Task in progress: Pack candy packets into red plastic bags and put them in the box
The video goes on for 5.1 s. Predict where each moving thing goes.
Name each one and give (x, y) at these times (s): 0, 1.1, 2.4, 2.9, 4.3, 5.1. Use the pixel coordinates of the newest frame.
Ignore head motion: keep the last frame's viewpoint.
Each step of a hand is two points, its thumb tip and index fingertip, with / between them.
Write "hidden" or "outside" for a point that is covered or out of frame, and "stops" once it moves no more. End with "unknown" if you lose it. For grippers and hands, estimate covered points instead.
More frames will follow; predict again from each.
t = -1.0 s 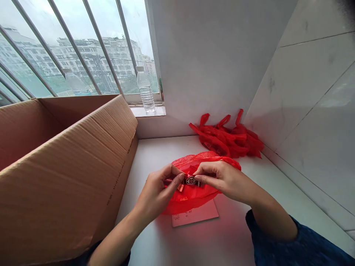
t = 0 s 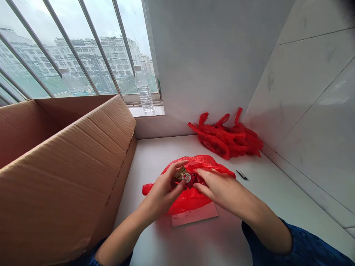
red candy packets: (186, 177) (192, 179) (202, 192) hidden hidden hidden
left hand: (185, 179)/(189, 164) (175, 172)/(178, 172) (152, 155)/(159, 157) (179, 138)/(171, 132) (182, 141)/(182, 142) (169, 148)/(164, 141)
right hand: (198, 183)/(198, 185) (202, 172)/(204, 179) (234, 145)/(240, 153) (170, 159)/(176, 123) (198, 153)/(202, 157) (209, 160)/(207, 151)

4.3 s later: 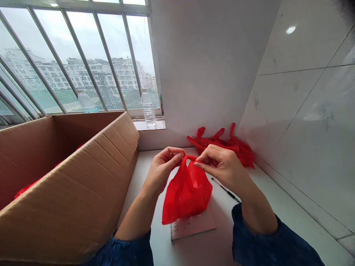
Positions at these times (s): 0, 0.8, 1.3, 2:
red plastic bag: (186, 192) (189, 187) (190, 195) (189, 199)
left hand: (183, 154)/(183, 154) (171, 159)/(167, 153) (190, 182)/(191, 171) (186, 182)/(185, 171)
right hand: (196, 164)/(200, 167) (206, 170)/(205, 162) (191, 189)/(190, 174) (192, 190)/(191, 176)

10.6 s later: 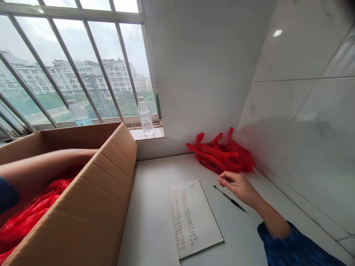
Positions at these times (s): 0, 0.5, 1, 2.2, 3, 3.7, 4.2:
red plastic bag: hidden (209, 160) (186, 175) (196, 202) (198, 198) (200, 206) (195, 203)
right hand: (219, 179)/(220, 184) (213, 168)/(214, 163) (204, 182)/(201, 179) (204, 221)/(205, 224) (202, 210)/(203, 213) (206, 208)/(204, 203) (228, 187)/(229, 181)

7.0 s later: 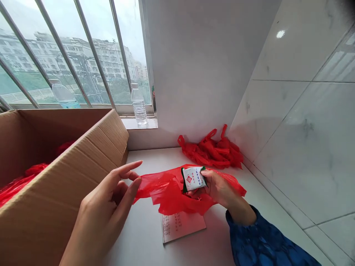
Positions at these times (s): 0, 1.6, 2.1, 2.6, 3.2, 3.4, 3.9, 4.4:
red plastic bag: (177, 191) (189, 209) (191, 204) (188, 204) (193, 203) (193, 205) (188, 204) (182, 212)
left hand: (141, 182)/(138, 167) (158, 213)/(167, 201) (156, 210)/(165, 199) (154, 208)/(164, 195) (165, 212)/(155, 167) (174, 223)/(168, 175) (166, 164)/(168, 173) (188, 188)/(181, 194)
right hand: (201, 170)/(189, 176) (198, 196)/(190, 193) unknown

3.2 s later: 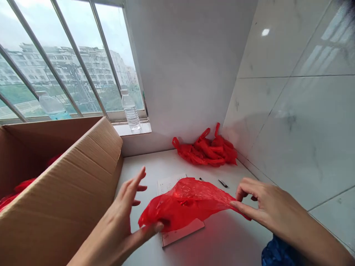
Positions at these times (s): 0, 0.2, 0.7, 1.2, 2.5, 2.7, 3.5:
red plastic bag: (186, 204) (187, 206) (180, 205) (177, 214) (168, 213) (173, 210) (178, 213)
left hand: (158, 215)/(146, 172) (168, 226)/(161, 178) (158, 168)/(161, 177) (182, 190)/(175, 196) (164, 173)/(164, 173) (157, 173)/(154, 173) (181, 206)/(177, 189)
right hand: (233, 199)/(245, 207) (231, 214)/(239, 205) (220, 159)/(219, 173) (177, 170)/(170, 176) (183, 206)/(178, 211) (196, 239)/(197, 242) (182, 219)/(178, 191)

